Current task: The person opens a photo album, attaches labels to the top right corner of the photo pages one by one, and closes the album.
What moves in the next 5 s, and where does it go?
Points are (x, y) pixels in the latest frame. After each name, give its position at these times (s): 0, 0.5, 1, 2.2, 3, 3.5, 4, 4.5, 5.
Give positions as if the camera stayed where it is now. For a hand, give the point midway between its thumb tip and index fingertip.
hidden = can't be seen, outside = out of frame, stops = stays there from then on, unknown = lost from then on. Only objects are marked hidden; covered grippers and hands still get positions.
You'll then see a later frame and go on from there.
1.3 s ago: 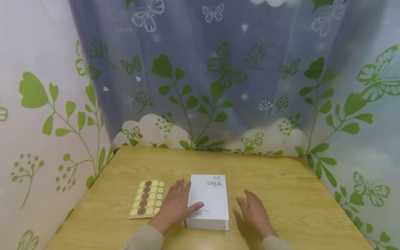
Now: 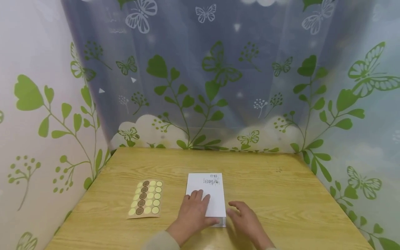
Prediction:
left hand: (213, 204) (212, 206) (211, 195) (186, 183) (175, 182) (169, 187) (163, 194) (162, 200) (163, 200)
right hand: (227, 202) (221, 207) (221, 206) (219, 206) (225, 205) (232, 204) stops

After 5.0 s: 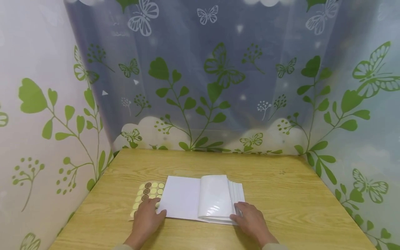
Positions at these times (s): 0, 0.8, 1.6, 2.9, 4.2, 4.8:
left hand: (164, 201) (189, 195) (216, 201) (216, 195) (192, 189) (178, 194)

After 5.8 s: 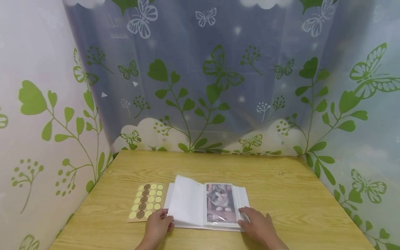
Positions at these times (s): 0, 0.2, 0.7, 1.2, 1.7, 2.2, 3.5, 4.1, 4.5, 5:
sheet of round labels: (146, 202) (146, 202) (146, 202) (146, 202) (146, 202) (146, 202) (148, 201) (154, 198) (156, 192) (167, 180)
round brown sticker: (147, 187) (147, 187) (147, 187) (147, 187) (147, 187) (147, 187) (147, 186) (152, 183) (155, 177) (165, 164)
left hand: (172, 210) (172, 212) (165, 210) (159, 198) (148, 187) (140, 190) (144, 199) (149, 197) (152, 190) (164, 181)

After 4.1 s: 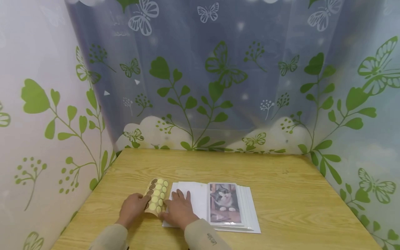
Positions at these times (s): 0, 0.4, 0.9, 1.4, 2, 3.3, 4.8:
sheet of round labels: (156, 197) (158, 190) (169, 179) (183, 176) (195, 184) (220, 193) (216, 196)
round brown sticker: (154, 181) (158, 175) (167, 163) (179, 160) (186, 171) (206, 187) (215, 194)
left hand: (151, 196) (155, 188) (166, 179) (179, 176) (179, 172) (204, 187) (213, 195)
right hand: (164, 203) (163, 196) (174, 181) (191, 177) (206, 181) (232, 186) (216, 192)

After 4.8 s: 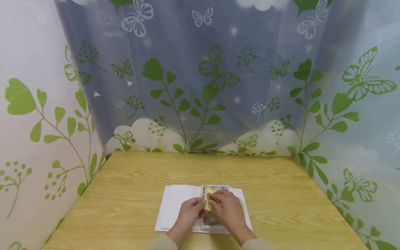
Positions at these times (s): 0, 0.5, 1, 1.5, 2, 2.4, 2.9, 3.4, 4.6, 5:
sheet of round labels: (211, 198) (213, 198) (213, 200) (213, 202) (214, 202) (215, 203) (216, 203) (218, 206) (247, 210) (255, 208)
round brown sticker: (209, 197) (211, 198) (211, 200) (212, 201) (212, 201) (213, 201) (214, 201) (217, 201) (250, 185) (252, 185)
left hand: (207, 197) (208, 197) (210, 198) (210, 200) (211, 202) (211, 202) (211, 202) (212, 201) (229, 200) (244, 203)
right hand: (209, 194) (210, 196) (211, 198) (211, 198) (214, 198) (213, 198) (215, 199) (219, 197) (251, 182) (253, 181)

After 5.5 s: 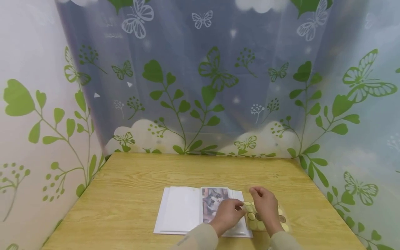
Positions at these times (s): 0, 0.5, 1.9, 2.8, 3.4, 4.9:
round brown sticker: (248, 189) (241, 192) (223, 191) (220, 192) (219, 194) hidden
left hand: (242, 203) (223, 198) (213, 210) stops
right hand: (249, 185) (241, 188) (224, 187) (219, 189) (216, 192) (217, 196)

